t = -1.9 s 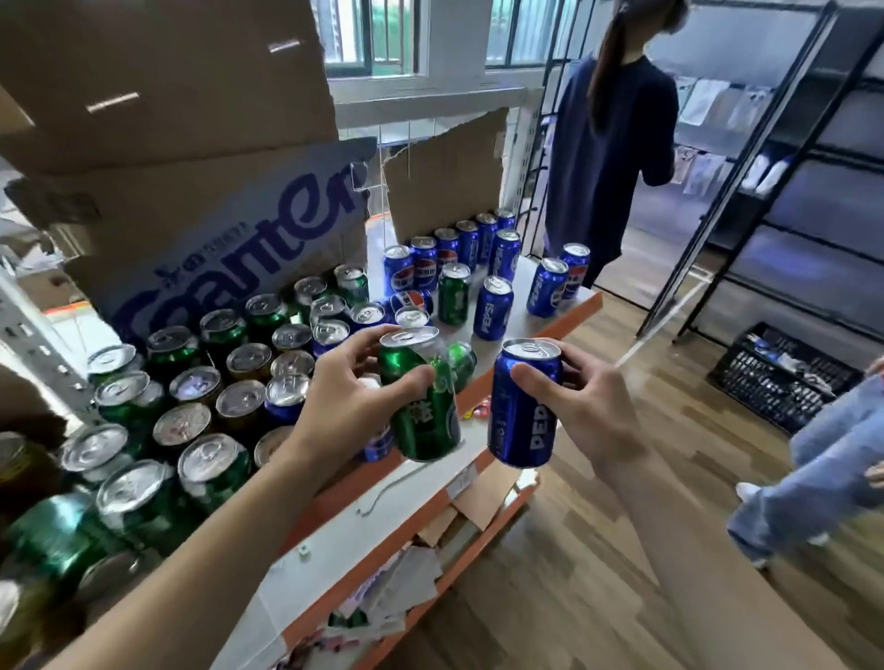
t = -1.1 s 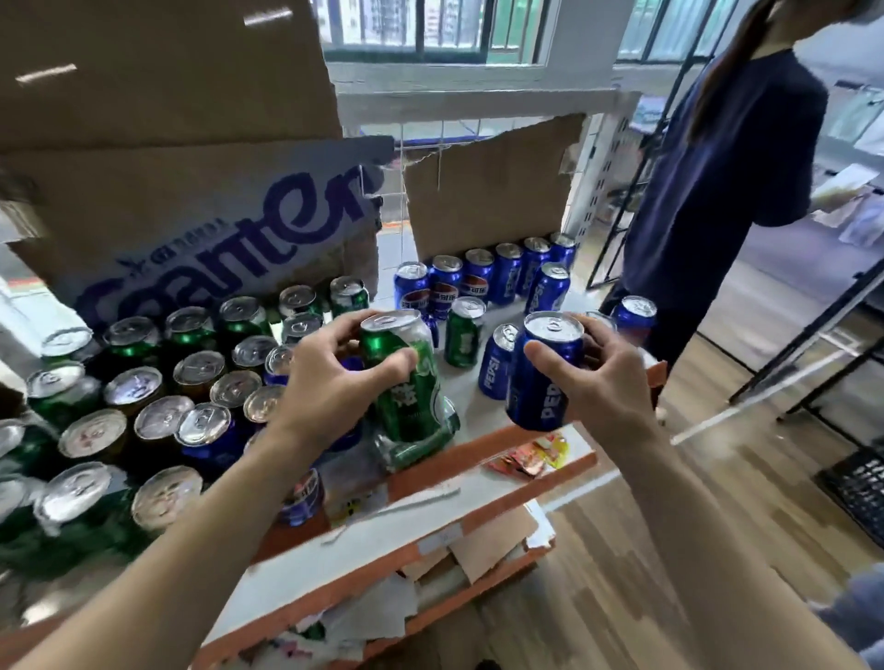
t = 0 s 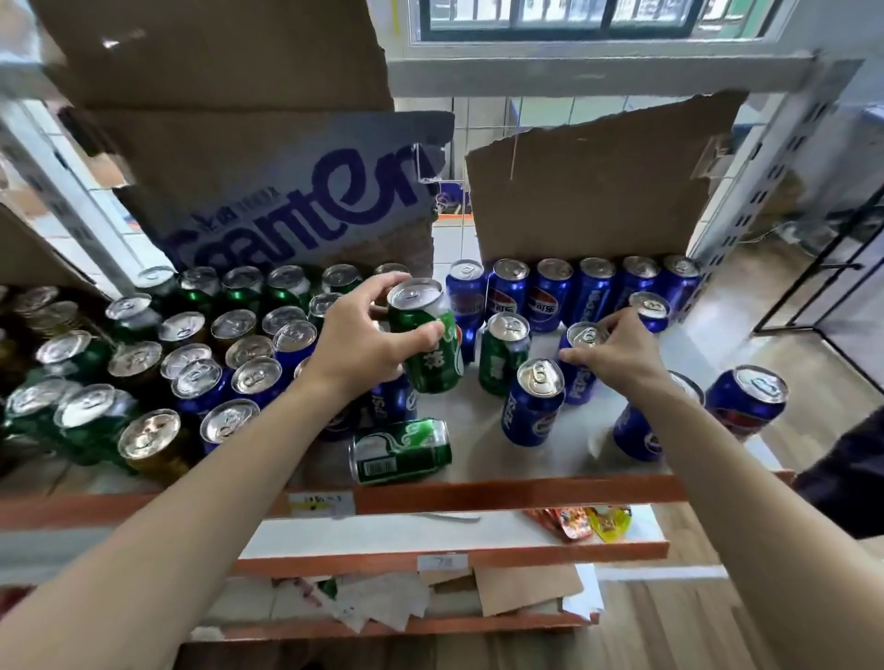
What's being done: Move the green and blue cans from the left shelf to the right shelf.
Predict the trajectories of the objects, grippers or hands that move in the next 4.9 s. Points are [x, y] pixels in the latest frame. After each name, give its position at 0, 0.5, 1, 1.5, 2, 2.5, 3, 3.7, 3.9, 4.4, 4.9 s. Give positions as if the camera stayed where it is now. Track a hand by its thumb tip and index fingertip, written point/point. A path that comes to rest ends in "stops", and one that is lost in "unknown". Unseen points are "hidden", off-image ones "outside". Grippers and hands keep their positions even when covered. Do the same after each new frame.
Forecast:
green Sprite can: [425, 336] [420, 337] [404, 342] stops
green Sprite can: [504, 352] [504, 352] [504, 352] [498, 352] [499, 353] [498, 344] [494, 319] [448, 340] [424, 302] [376, 268] [370, 290]
green Sprite can: [401, 452] [401, 452] [401, 452] [401, 452] [401, 452] [401, 452] [400, 450] [345, 438] [317, 428] [307, 432] [311, 432]
left hand: [441, 330]/[415, 279] [440, 332]/[405, 300] [431, 342]/[383, 300] [412, 330]/[380, 303] [399, 347]/[381, 319] [353, 370]/[341, 361] [435, 469]/[442, 419] [366, 459]/[323, 417] [339, 447]/[288, 418] [316, 436]/[282, 388] [313, 440]/[278, 394]
right hand: [559, 352]/[601, 327] [569, 351]/[601, 328] [565, 344]/[601, 310] [482, 354]/[507, 313] [488, 362]/[509, 319] [485, 354]/[504, 316] [481, 324]/[507, 268] [431, 347]/[453, 277] [402, 308]/[426, 247] [358, 267]/[382, 225] [347, 304]/[379, 261]

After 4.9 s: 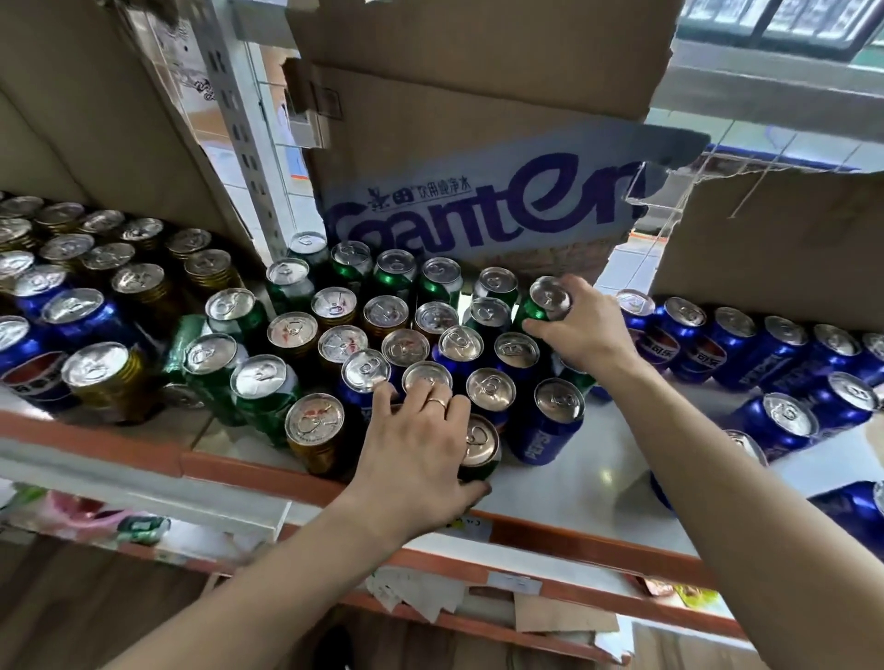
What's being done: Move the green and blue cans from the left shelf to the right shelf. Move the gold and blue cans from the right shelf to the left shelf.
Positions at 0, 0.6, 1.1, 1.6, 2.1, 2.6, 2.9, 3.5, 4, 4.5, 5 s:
green Sprite can: [541, 307] [539, 323] [537, 328] [537, 328] [537, 328] [537, 328] [537, 328] [537, 328] [537, 328] [537, 328] hidden
green Sprite can: [475, 453] [477, 448] [459, 462] stops
gold Red Bull can: [341, 351] [341, 351] [341, 351] [350, 349] [339, 247] [411, 259] [476, 292] [719, 384] [796, 382] [800, 402] [610, 364]
blue Pepsi can: [427, 383] [427, 383] [427, 383] [419, 385] [431, 349] [554, 310] [596, 357] outside outside [878, 468] outside
left hand: [497, 472]/[458, 411] [500, 479]/[458, 414] [334, 342]/[335, 321] [329, 352]/[353, 327] [345, 253]/[320, 181] [396, 226]/[423, 229] [462, 250]/[500, 261] [760, 358]/[729, 331] [828, 366]/[800, 330] [852, 398]/[779, 338] [664, 359]/[592, 292]
right hand: [524, 321]/[559, 278] [528, 320]/[545, 328] [420, 384]/[443, 371] [394, 386]/[437, 386] [427, 321]/[444, 300] [583, 229]/[567, 251] [641, 276]/[617, 300] outside outside [841, 449]/outside [693, 342]/[692, 286]

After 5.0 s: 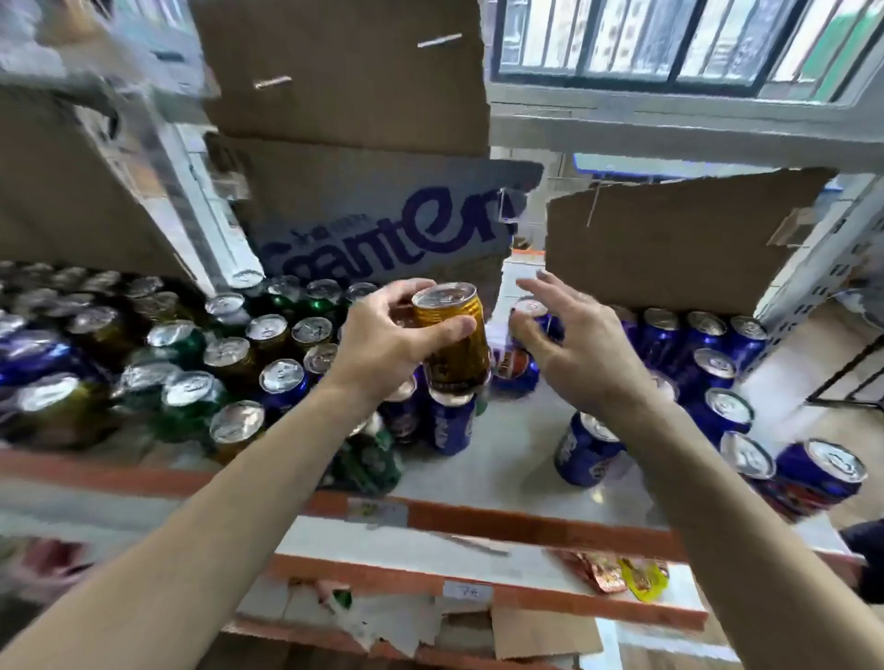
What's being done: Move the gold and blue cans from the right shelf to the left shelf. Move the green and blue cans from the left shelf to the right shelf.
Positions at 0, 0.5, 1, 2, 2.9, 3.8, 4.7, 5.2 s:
gold Red Bull can: [450, 337] outside outside outside outside stops
left hand: [478, 325]/[441, 286] outside outside outside outside outside outside outside
right hand: [512, 315]/[518, 275] outside outside outside outside outside/[2, 337] outside outside

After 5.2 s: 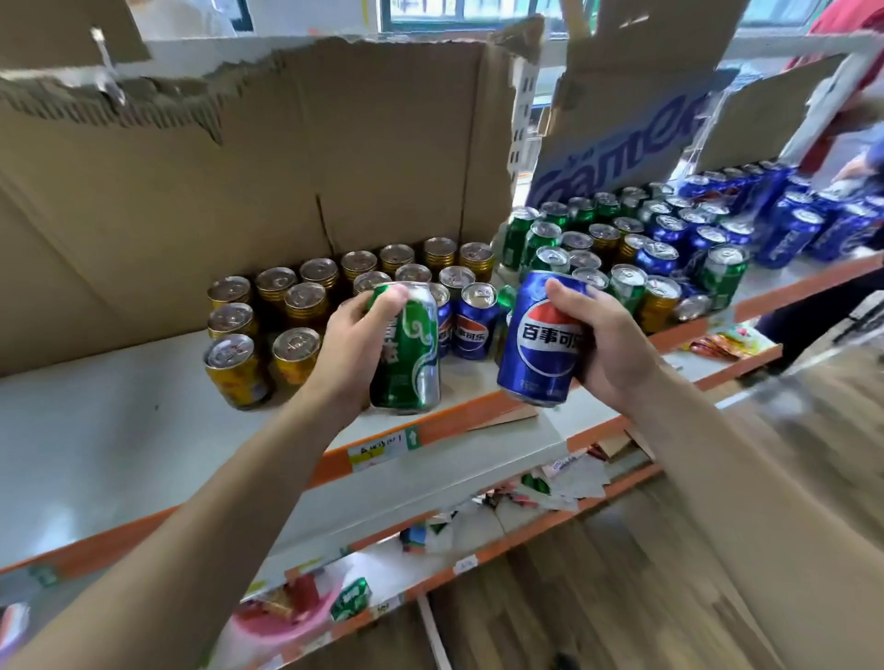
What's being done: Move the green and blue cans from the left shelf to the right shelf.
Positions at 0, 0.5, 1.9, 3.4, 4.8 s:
green Sprite can: [406, 347] [671, 339] [838, 237] [717, 272] [710, 276]
blue Pepsi can: [544, 338] [816, 339] outside [843, 235] [840, 231]
left hand: [404, 291]/[416, 291] [721, 281]/[671, 281] [881, 210]/[835, 201] [788, 249]/[735, 248] [791, 251]/[731, 252]
right hand: [543, 287]/[528, 293] [843, 296]/[814, 284] outside [847, 238]/[843, 214] [847, 231]/[835, 203]

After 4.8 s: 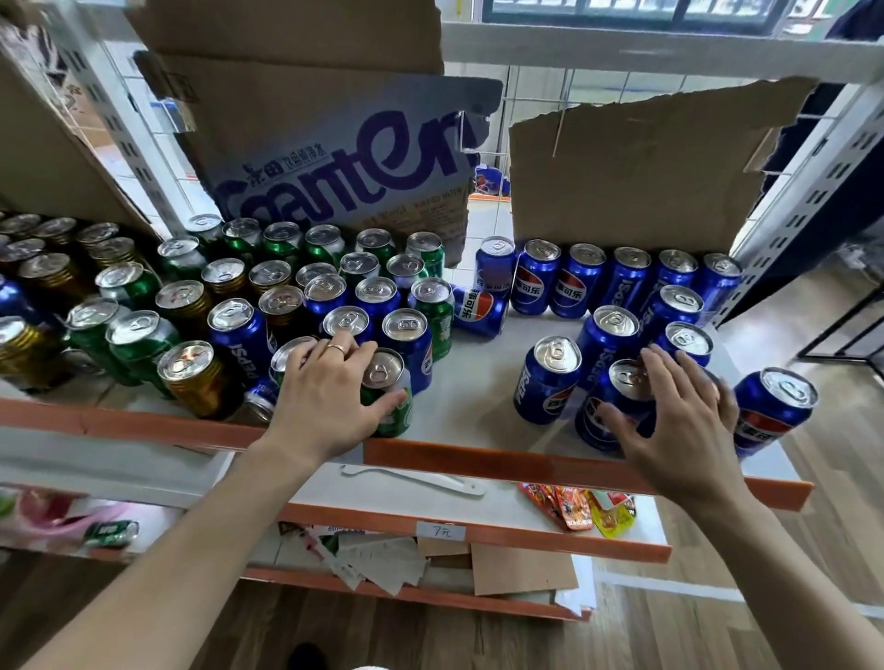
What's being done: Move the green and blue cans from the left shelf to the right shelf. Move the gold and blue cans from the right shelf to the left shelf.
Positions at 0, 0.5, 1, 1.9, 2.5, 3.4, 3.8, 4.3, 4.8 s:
gold Red Bull can: [282, 311] [282, 311] [282, 311] [288, 301] [210, 223] [291, 222] [430, 242] [585, 226] [616, 244]
blue Pepsi can: [325, 298] [325, 298] [325, 298] [325, 298] [313, 303] [349, 239] [535, 262] [780, 251] [757, 314]
left hand: [403, 391]/[365, 356] [323, 322]/[304, 304] [212, 311]/[196, 285] [297, 317]/[291, 290] [197, 183]/[200, 183] [282, 176]/[287, 190] [439, 221]/[450, 200] [610, 214]/[594, 186] [641, 231]/[624, 203]
right hand: [606, 407]/[646, 351] [487, 323]/[506, 274] [392, 311]/[396, 267] [384, 289]/[387, 253] [310, 314]/[331, 281] [365, 206]/[393, 195] [553, 232]/[589, 218] [782, 231]/[833, 200] [736, 307]/[766, 286]

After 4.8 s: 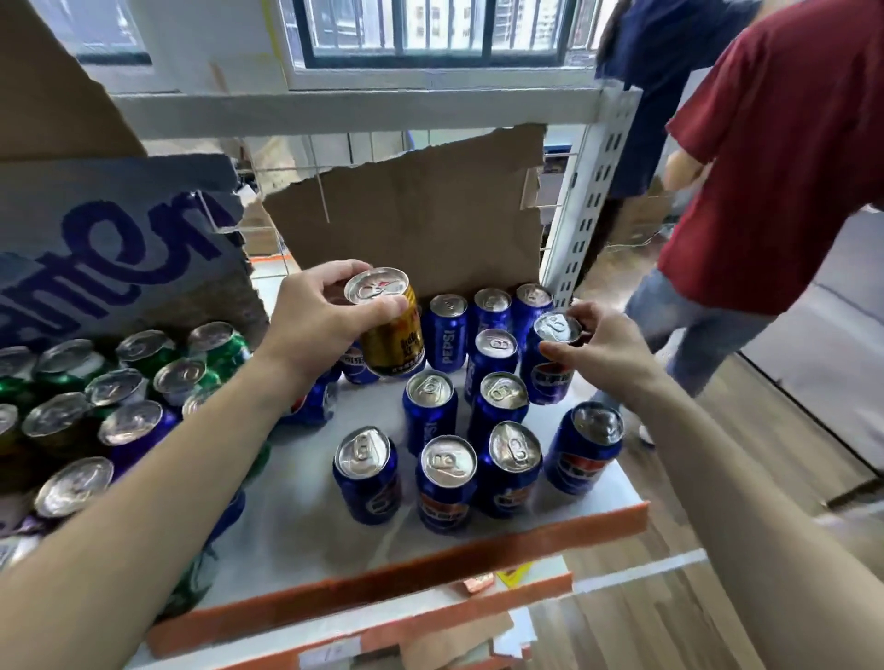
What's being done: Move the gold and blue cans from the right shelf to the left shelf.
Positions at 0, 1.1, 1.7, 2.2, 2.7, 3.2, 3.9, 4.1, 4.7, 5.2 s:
gold Red Bull can: [385, 322] [323, 345] outside hidden hidden outside outside outside outside outside
blue Pepsi can: [551, 356] [534, 396] hidden hidden hidden hidden hidden hidden hidden hidden
left hand: [404, 305]/[385, 275] [343, 326]/[318, 303] outside unknown
right hand: [538, 348]/[561, 320] [414, 329]/[411, 275] outside unknown

